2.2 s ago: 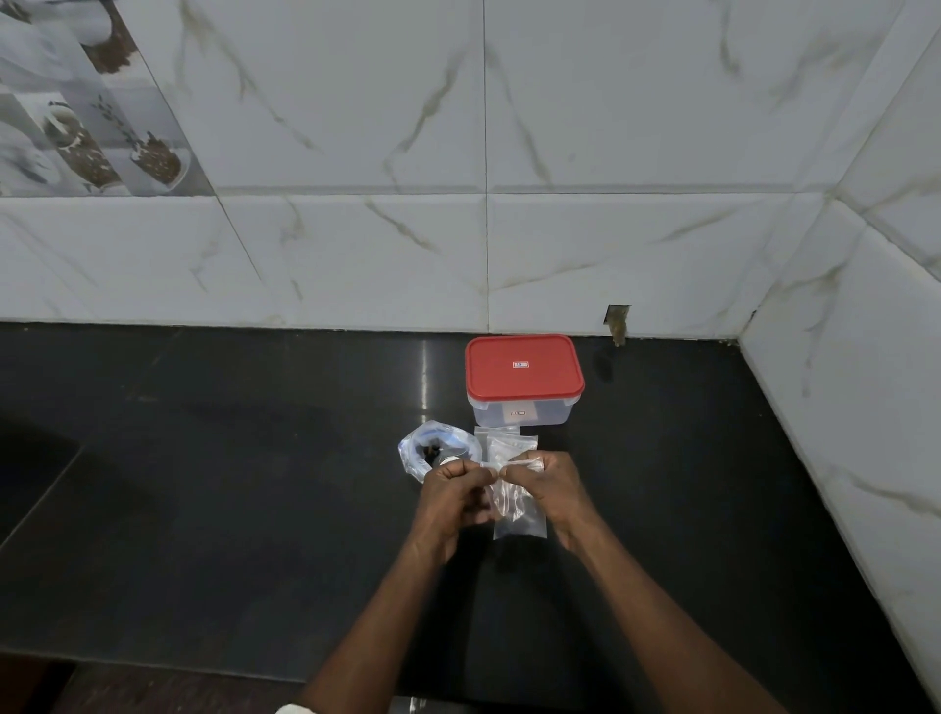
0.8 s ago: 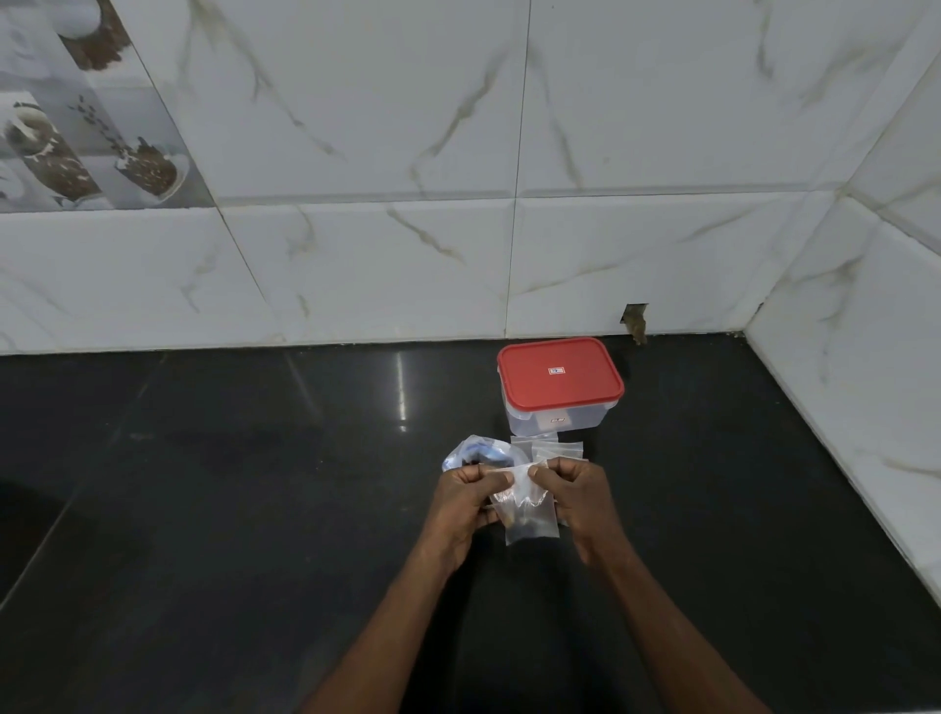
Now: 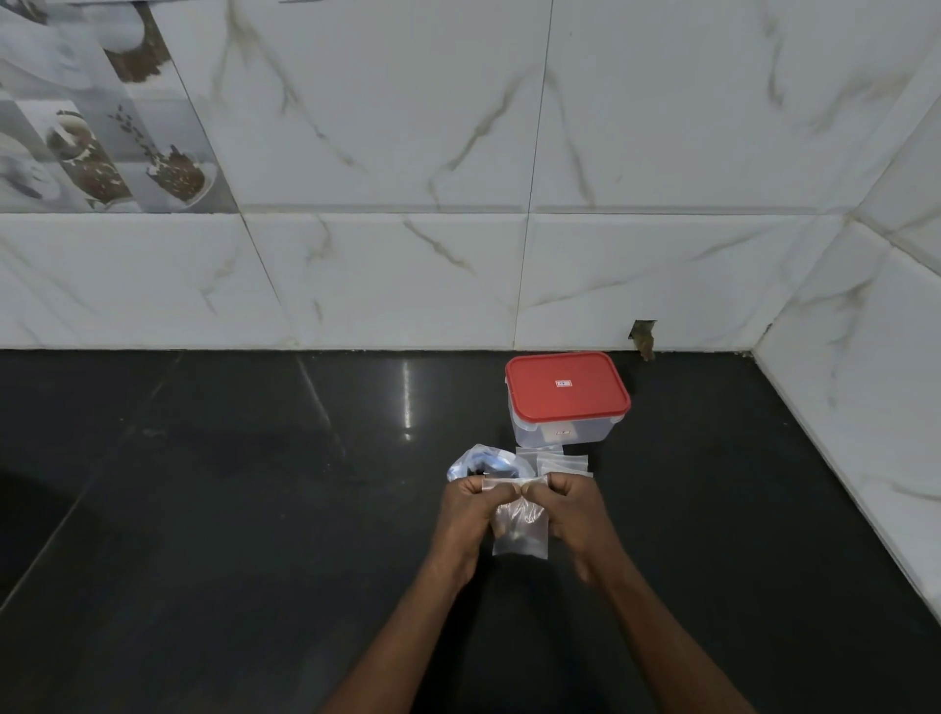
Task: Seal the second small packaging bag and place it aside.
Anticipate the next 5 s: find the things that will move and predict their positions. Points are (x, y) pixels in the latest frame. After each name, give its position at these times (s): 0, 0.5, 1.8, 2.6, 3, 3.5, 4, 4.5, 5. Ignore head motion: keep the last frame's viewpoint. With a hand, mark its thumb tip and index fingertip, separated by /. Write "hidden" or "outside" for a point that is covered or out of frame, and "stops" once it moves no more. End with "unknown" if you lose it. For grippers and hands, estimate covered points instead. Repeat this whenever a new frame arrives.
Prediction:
small clear zip bag: (520, 518) (542, 514) (556, 518) (558, 510) (553, 499) (559, 502) stops
left hand: (517, 494)/(522, 488) (536, 494)/(535, 489) (535, 485)/(533, 503) (524, 488)/(526, 483) (537, 472)/(548, 464) (537, 478)/(542, 480) (543, 492)/(543, 496) (545, 496)/(549, 495) (545, 488)/(550, 492)
right hand: (525, 491)/(522, 502) (551, 492)/(547, 488) (553, 494)/(546, 496) (554, 485)/(554, 492) (559, 459)/(546, 461) (565, 475)/(561, 478) (562, 487)/(560, 493) stops

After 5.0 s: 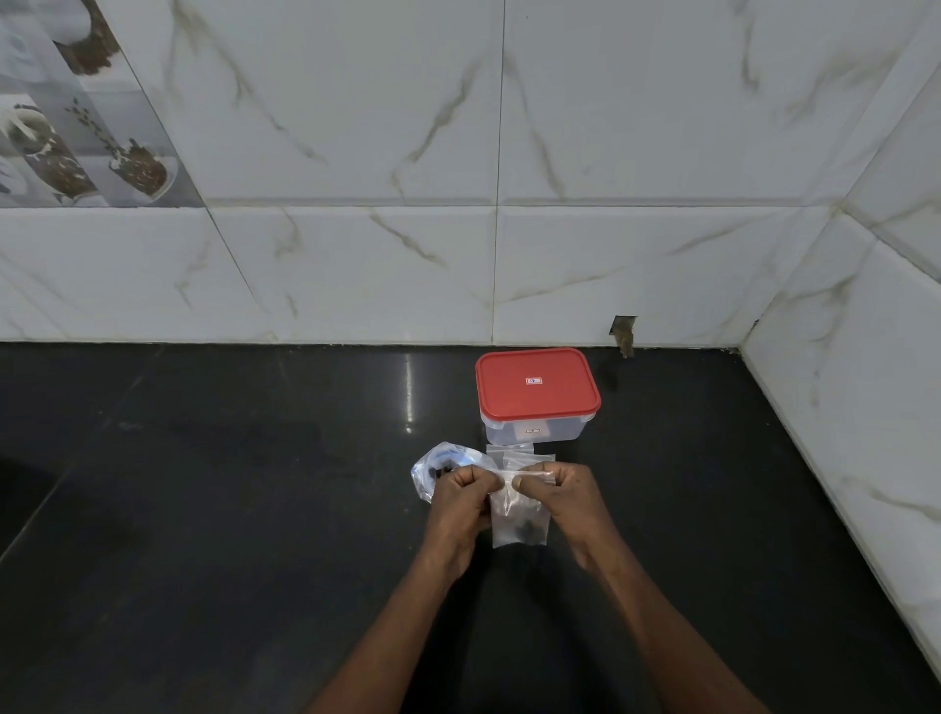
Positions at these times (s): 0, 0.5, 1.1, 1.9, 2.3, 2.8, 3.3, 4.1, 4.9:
small clear zip bag: (519, 508) (518, 515) (523, 524) (509, 525) (512, 533) (520, 526) (523, 515) (531, 515) (526, 524)
left hand: (501, 488)/(508, 491) (505, 485)/(509, 494) (518, 494)/(520, 497) (505, 494)/(505, 491) (521, 504)/(519, 495) (522, 495)/(520, 496) (520, 489)/(517, 496) (512, 493)/(513, 496) (520, 495)/(516, 507)
right hand: (517, 483)/(516, 491) (522, 485)/(519, 491) (529, 493)/(530, 502) (532, 491)/(527, 491) (528, 496)/(522, 504) (533, 488)/(529, 502) (538, 488)/(531, 494) (527, 491)/(523, 494) (524, 496)/(524, 505)

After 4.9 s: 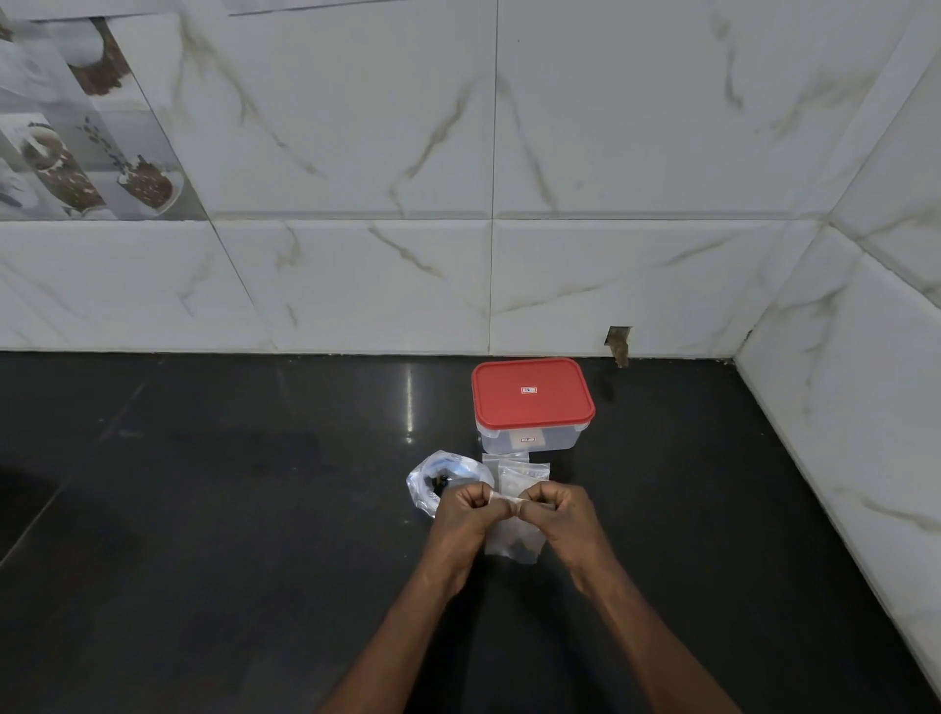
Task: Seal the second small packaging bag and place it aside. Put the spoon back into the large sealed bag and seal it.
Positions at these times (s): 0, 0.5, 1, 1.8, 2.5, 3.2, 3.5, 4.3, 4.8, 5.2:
small clear zip bag: (516, 530) (538, 523) (528, 508) (524, 497) (533, 517) stops
white plastic measuring spoon: hidden (462, 496) (462, 496) (462, 496) (467, 498) (575, 476) (564, 470) (571, 485) (577, 499) (577, 499)
large clear bag with blue zipper: (445, 477) (445, 477) (445, 477) (445, 477) (450, 489) (462, 487) (456, 475) (459, 467) (470, 489) (466, 486)
left hand: (513, 503)/(509, 515) (513, 519)/(509, 505) (530, 549)/(512, 540) (500, 551)/(513, 543) (428, 506)/(444, 471) (431, 474)/(434, 472) (430, 474)/(431, 471) (429, 468)/(432, 467) (453, 502)/(444, 499) (415, 474)/(419, 463)
right hand: (517, 504)/(517, 513) (545, 504)/(546, 506) (538, 497)/(550, 475) (535, 546)/(532, 512) (487, 504)/(484, 503) (588, 517)/(587, 518) (573, 497)/(574, 503) (492, 446)/(492, 450) (502, 477)/(509, 476) (514, 477)/(505, 468)

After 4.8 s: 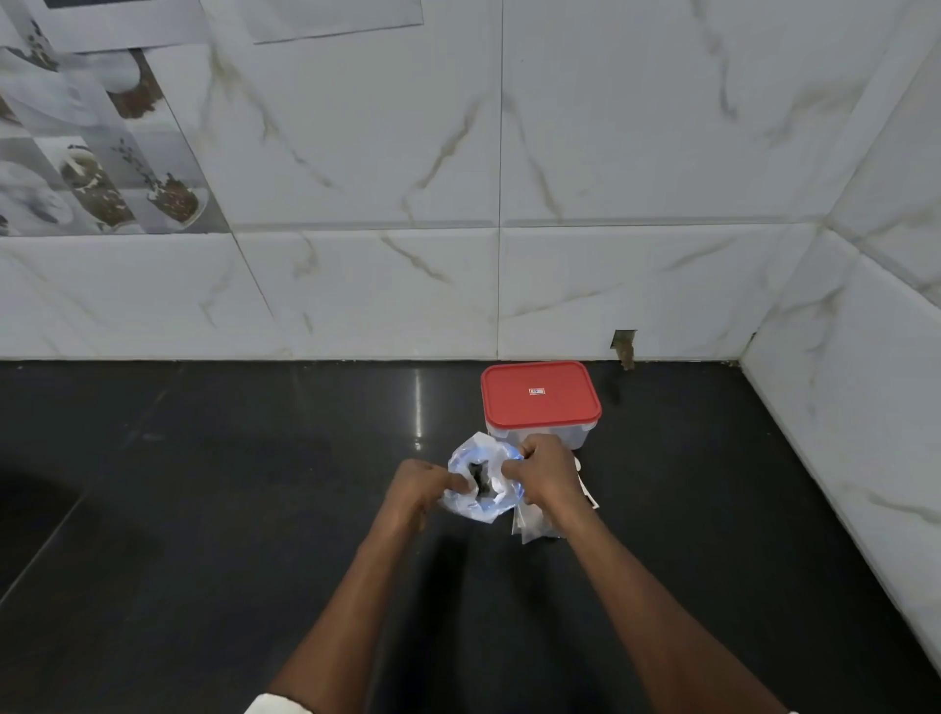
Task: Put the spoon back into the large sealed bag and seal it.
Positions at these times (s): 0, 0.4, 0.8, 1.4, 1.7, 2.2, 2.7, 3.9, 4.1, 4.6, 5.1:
large clear bag with blue zipper: (482, 478) (478, 478) (479, 462) (473, 475) (502, 460) (514, 490) (528, 453) (541, 454) (539, 458) (537, 451) (536, 470)
left hand: (465, 497)/(457, 494) (428, 471)/(431, 460) (436, 468)/(449, 468) (509, 451)/(517, 424) (482, 420)/(490, 415) (500, 446)/(517, 432) (496, 415)/(483, 410) (514, 486)/(519, 481) (502, 493)/(500, 489) (483, 444)/(491, 447) (495, 489)/(493, 480)
right hand: (512, 474)/(519, 472) (523, 474)/(515, 465) (516, 469)/(506, 448) (517, 458)/(515, 451) (544, 447)/(541, 446) (544, 446)/(533, 453) (563, 447)/(553, 452) (588, 459)/(584, 459) (587, 453)/(581, 449) (587, 471)/(581, 456) (591, 447)/(590, 456)

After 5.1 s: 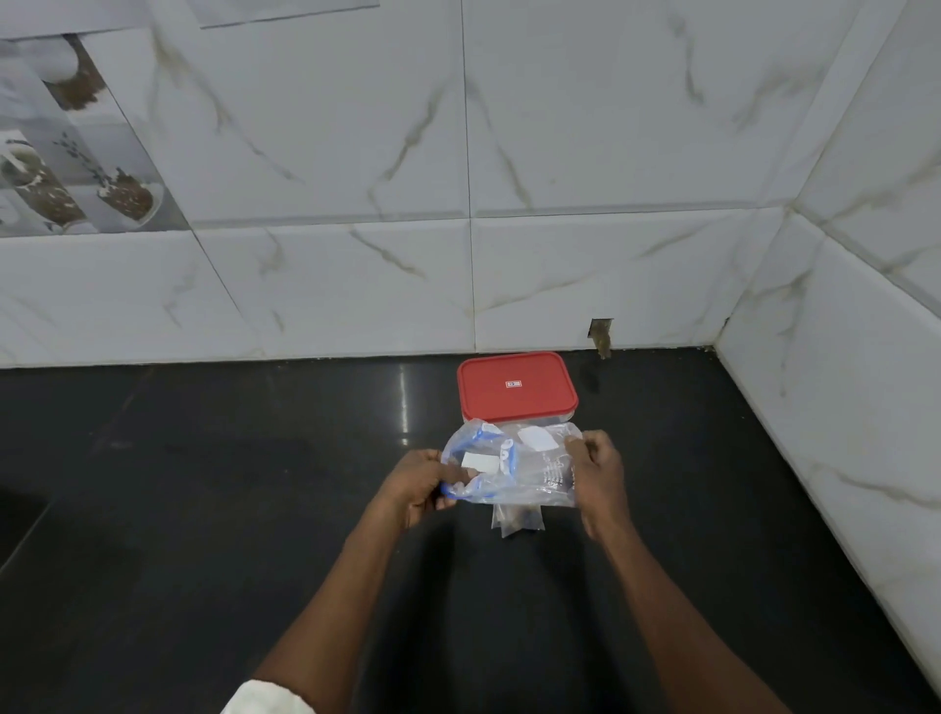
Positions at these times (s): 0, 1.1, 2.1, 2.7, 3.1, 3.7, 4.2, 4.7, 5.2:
large clear bag with blue zipper: (513, 464) (515, 478) (508, 457) (524, 467) (519, 465) (523, 461) (524, 463) (531, 465) (537, 450)
left hand: (473, 485)/(470, 476) (467, 458)/(476, 446) (479, 471)/(480, 476) (476, 484)/(476, 482) (461, 465)/(455, 474) (467, 463)/(479, 439) (474, 486)/(487, 449) (472, 468)/(479, 474) (430, 458)/(433, 462)
right hand: (568, 439)/(567, 448) (568, 461)/(554, 458) (577, 452)/(570, 448) (597, 456)/(591, 448) (596, 458)/(590, 446) (590, 452)/(584, 446) (592, 456)/(587, 448) (600, 459)/(597, 450) (594, 458)/(600, 447)

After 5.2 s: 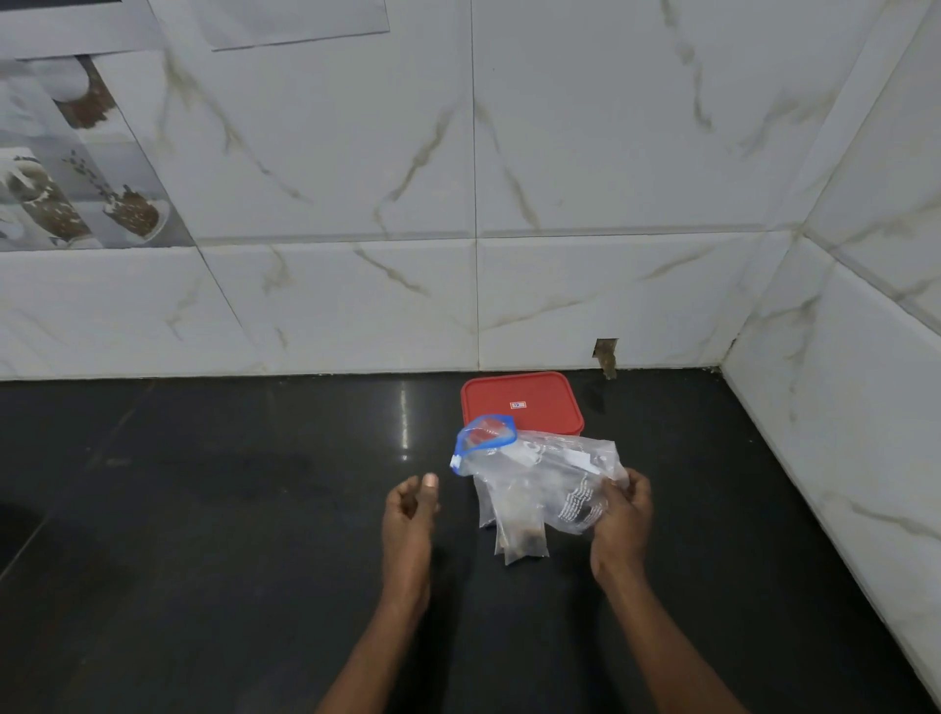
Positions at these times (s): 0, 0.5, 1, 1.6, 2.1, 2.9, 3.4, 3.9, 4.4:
large clear bag with blue zipper: (541, 474) (494, 470) (489, 484) (480, 489) (483, 479) (522, 454) (512, 467) (485, 431) (492, 433)
left hand: (432, 482)/(436, 486) (459, 451)/(457, 440) (497, 439)/(496, 441) (477, 459)/(481, 455) (468, 453)/(471, 448) (461, 527)/(459, 459) (451, 495)/(446, 461) (469, 495)/(461, 460) (440, 485)/(448, 469)
right hand: (600, 484)/(606, 472) (553, 507)/(555, 498) (512, 436)/(504, 421) (511, 448)/(490, 428) (518, 436)/(526, 427) (566, 407)/(561, 405) (560, 393)/(556, 390) (524, 490)/(537, 456) (542, 488)/(543, 483)

